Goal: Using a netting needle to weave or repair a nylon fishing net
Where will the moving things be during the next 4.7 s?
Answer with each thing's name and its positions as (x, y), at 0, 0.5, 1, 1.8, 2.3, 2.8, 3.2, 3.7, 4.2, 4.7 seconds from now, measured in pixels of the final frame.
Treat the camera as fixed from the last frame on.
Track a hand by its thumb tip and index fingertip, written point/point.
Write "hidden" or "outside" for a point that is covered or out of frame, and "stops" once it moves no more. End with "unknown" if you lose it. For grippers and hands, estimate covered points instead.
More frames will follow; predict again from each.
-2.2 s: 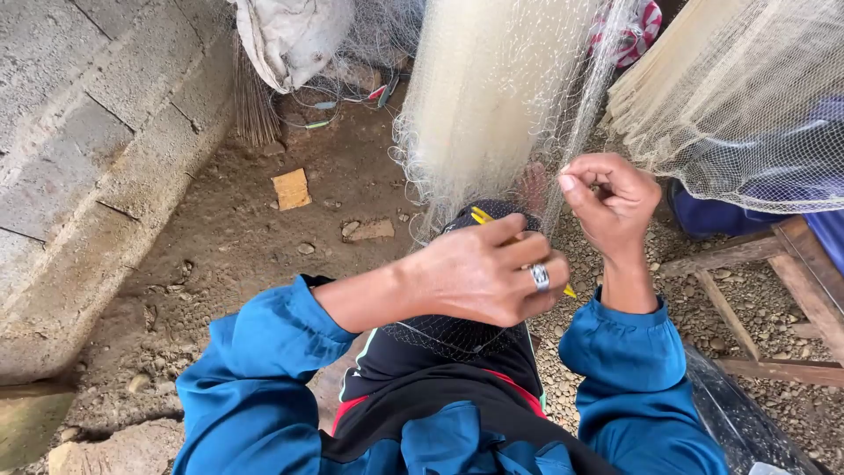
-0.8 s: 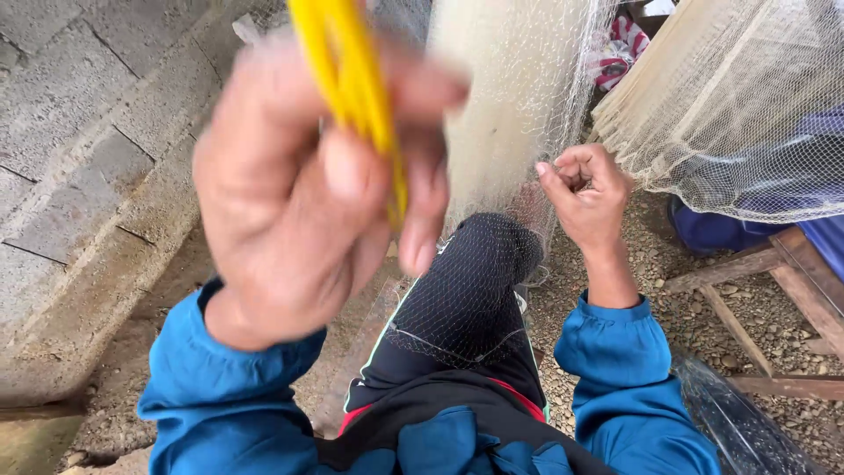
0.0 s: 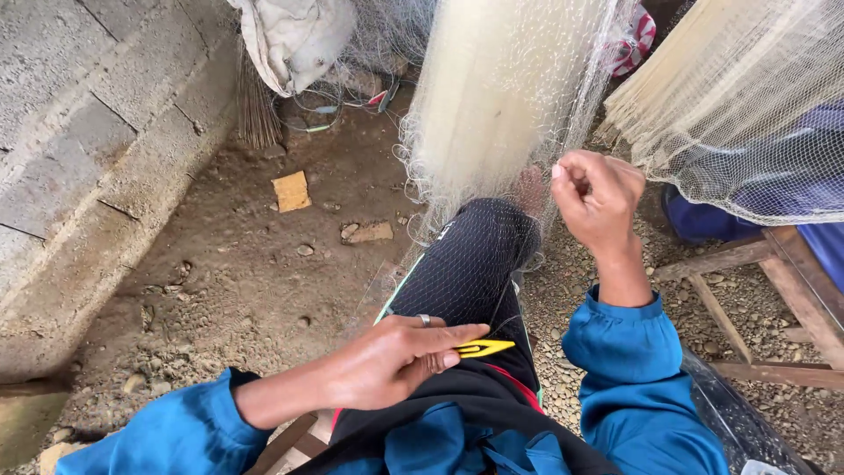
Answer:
yellow netting needle: (475, 350) (438, 268) (425, 222) (455, 156) (443, 169) (485, 247) (500, 272) (482, 183) (527, 80) (587, 129)
white nylon fishing net: (501, 119) (498, 116) (498, 112) (492, 110) (499, 121) (496, 125) (495, 129) (506, 115) (523, 121) (533, 143)
left hand: (456, 358)/(489, 324) (424, 279)/(480, 247) (417, 234)/(472, 199) (446, 180)/(479, 154) (429, 186)/(458, 167) (473, 252)/(495, 239) (486, 274)/(509, 254) (463, 193)/(494, 163) (475, 68)/(521, 56) (583, 101)/(575, 109)
right hand: (560, 164)/(559, 165) (570, 159)/(569, 164) (578, 159)/(582, 163) (581, 156)/(597, 143) (560, 273)/(516, 281) (618, 311)/(572, 272) (593, 345)/(592, 349) (554, 110)/(559, 113) (692, 122)/(686, 130) (714, 127)/(708, 139)

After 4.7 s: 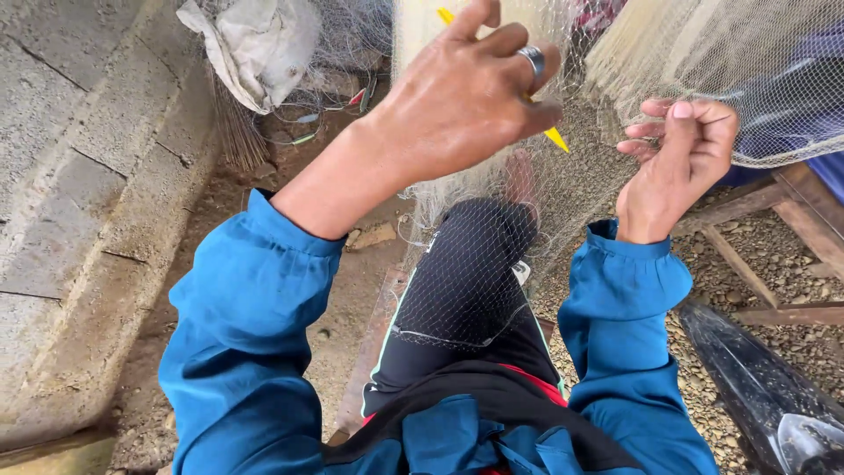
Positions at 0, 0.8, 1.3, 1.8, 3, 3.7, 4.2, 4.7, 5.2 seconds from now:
yellow netting needle: (549, 132) (571, 86) (526, 98) (515, 88) (491, 107) (444, 119) (483, 120) (518, 112) (591, 113)
white nylon fishing net: (501, 145) (512, 134) (507, 134) (488, 104) (480, 99) (471, 99) (464, 118) (473, 122) (494, 159)
left hand: (539, 103)/(532, 113) (538, 56)/(541, 64) (506, 101)/(525, 78) (576, 96)/(573, 91) (521, 125)/(518, 140) (482, 150)/(488, 149) (509, 142)/(508, 157) (556, 139)/(550, 119) (575, 127)/(567, 108)
right hand: (686, 104)/(683, 116) (699, 104)/(697, 120) (701, 111)/(697, 125) (694, 117)/(697, 129) (677, 99)/(688, 113) (502, 135)/(497, 135) (641, 144)/(639, 150) (626, 146)/(613, 152) (638, 141)/(616, 148)

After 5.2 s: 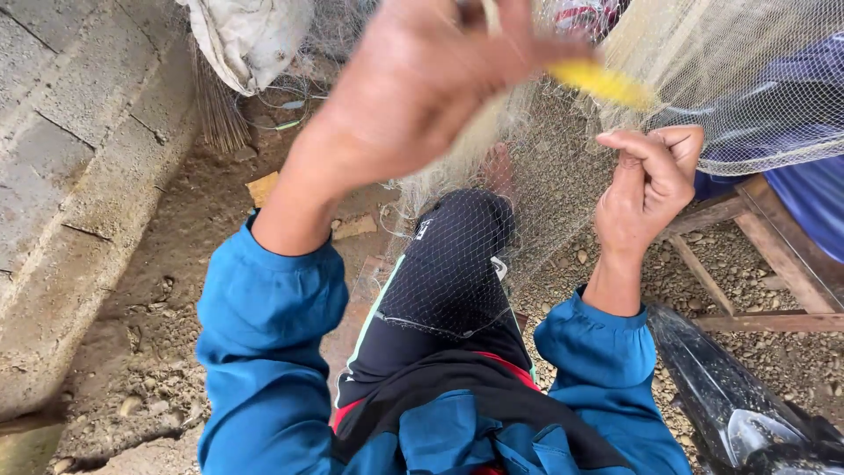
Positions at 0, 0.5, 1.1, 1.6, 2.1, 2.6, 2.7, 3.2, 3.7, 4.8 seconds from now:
yellow netting needle: (591, 79) (579, 95) (615, 164) (446, 325) (327, 419) (233, 467) outside outside outside outside
white nylon fishing net: (488, 139) (478, 127) (480, 77) (476, 91) (458, 99) (453, 108) (452, 110) (451, 112) (445, 109) (452, 105)
left hand: (575, 93)/(568, 73) (577, 78)/(567, 58) (596, 116)/(626, 143) (472, 304)/(491, 311) (329, 463)/(343, 453) outside outside outside outside outside
right hand: (626, 128)/(606, 133) (627, 129)/(610, 132) (617, 152)/(619, 160) (584, 135)/(578, 147) (555, 133)/(555, 125) (524, 131)/(523, 124) (522, 134)/(521, 125) (535, 161)/(538, 147) (491, 150)/(503, 137) (481, 137)/(490, 126)

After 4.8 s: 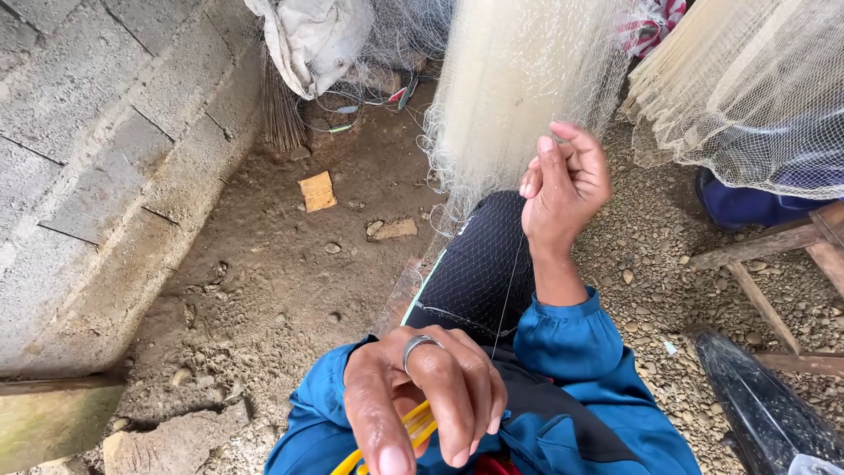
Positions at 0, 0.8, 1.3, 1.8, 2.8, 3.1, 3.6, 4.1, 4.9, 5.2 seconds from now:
yellow netting needle: (411, 425) (453, 402) (517, 148) (516, 150) (621, 213) (447, 321) (513, 293) (546, 345) (520, 304) (509, 267)
white nylon fishing net: (517, 108) (508, 106) (518, 105) (519, 98) (508, 100) (506, 103) (499, 107) stops
left hand: (379, 466)/(399, 471) (435, 356)/(445, 341) (492, 141)/(517, 136) (489, 148)/(508, 142) (621, 220)/(620, 226) (440, 315)/(466, 319) (494, 296)/(504, 268) (525, 338)/(534, 320) (493, 301)/(520, 297) (483, 269)/(517, 276)
right hand: (544, 140)/(553, 130) (554, 141)/(558, 136) (572, 162)/(566, 161) (569, 163)/(567, 160) (563, 151)/(560, 152) (560, 155)/(559, 151) (553, 165)/(550, 160) (560, 162)/(558, 162) (593, 136)/(589, 136) (607, 125)/(616, 111)

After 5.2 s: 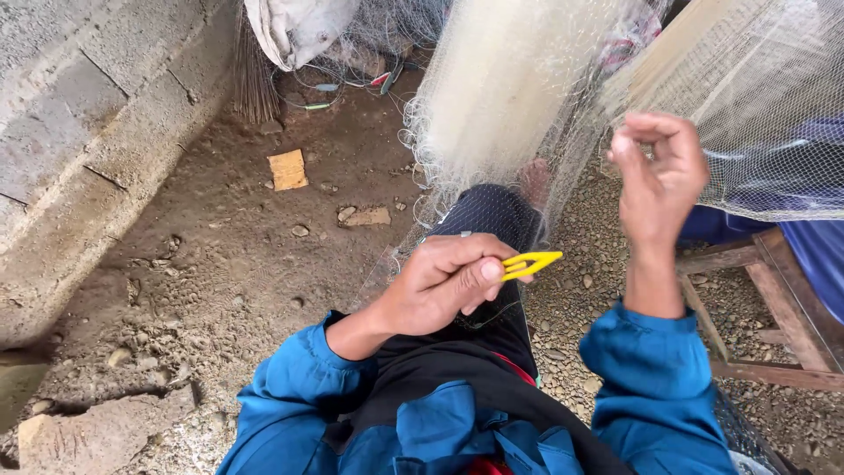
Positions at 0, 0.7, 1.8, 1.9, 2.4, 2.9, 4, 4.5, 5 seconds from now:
yellow netting needle: (522, 265) (517, 241) (718, 372) (716, 364) (606, 182) (616, 176) (692, 139) (591, 66) (428, 30)
white nylon fishing net: (508, 103) (504, 108) (521, 110) (520, 110) (513, 106) (512, 106) (527, 105) (544, 121) (523, 108)
left hand: (497, 265)/(527, 275) (495, 246)/(521, 259) (676, 365)/(692, 324) (673, 358)/(690, 318) (562, 197)/(588, 175) (564, 190)/(597, 170) (673, 161)/(687, 126) (565, 39)/(588, 31) outside
right hand: (617, 133)/(627, 121) (667, 133)/(705, 127) (644, 174)/(671, 164) (663, 167)/(679, 165) (691, 160)/(686, 161) (687, 160)/(684, 159) (655, 162)/(660, 163) (643, 159)/(664, 150) (639, 153)/(645, 151)

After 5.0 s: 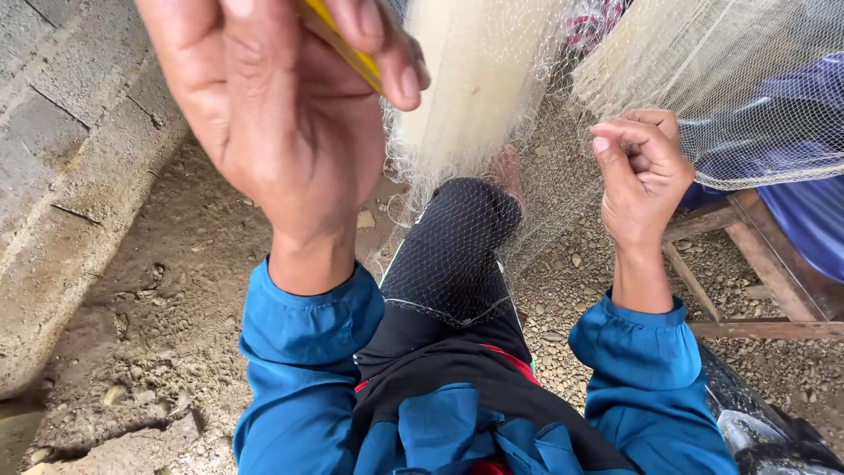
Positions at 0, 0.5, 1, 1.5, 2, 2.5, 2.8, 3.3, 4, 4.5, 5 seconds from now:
yellow netting needle: (340, 42) (137, 41) hidden hidden (223, 405) (197, 415) (196, 420) (209, 424) (419, 191) (355, 310) (399, 364)
white nylon fishing net: (477, 100) (472, 99) (465, 99) (455, 100) (447, 93) (438, 92) (433, 92) (432, 92) (449, 94) stops
left hand: (265, 6)/outside (161, 84)/outside unknown
right hand: (597, 134)/(602, 131) (583, 136)/(579, 132) (563, 132)/(569, 139) (568, 139)/(567, 152) (560, 136)/(563, 124) (532, 123)/(536, 117) (509, 120)/(512, 110) (531, 119)/(529, 114) (630, 95)/(658, 83) (613, 117)/(595, 104) (616, 115)/(600, 104)

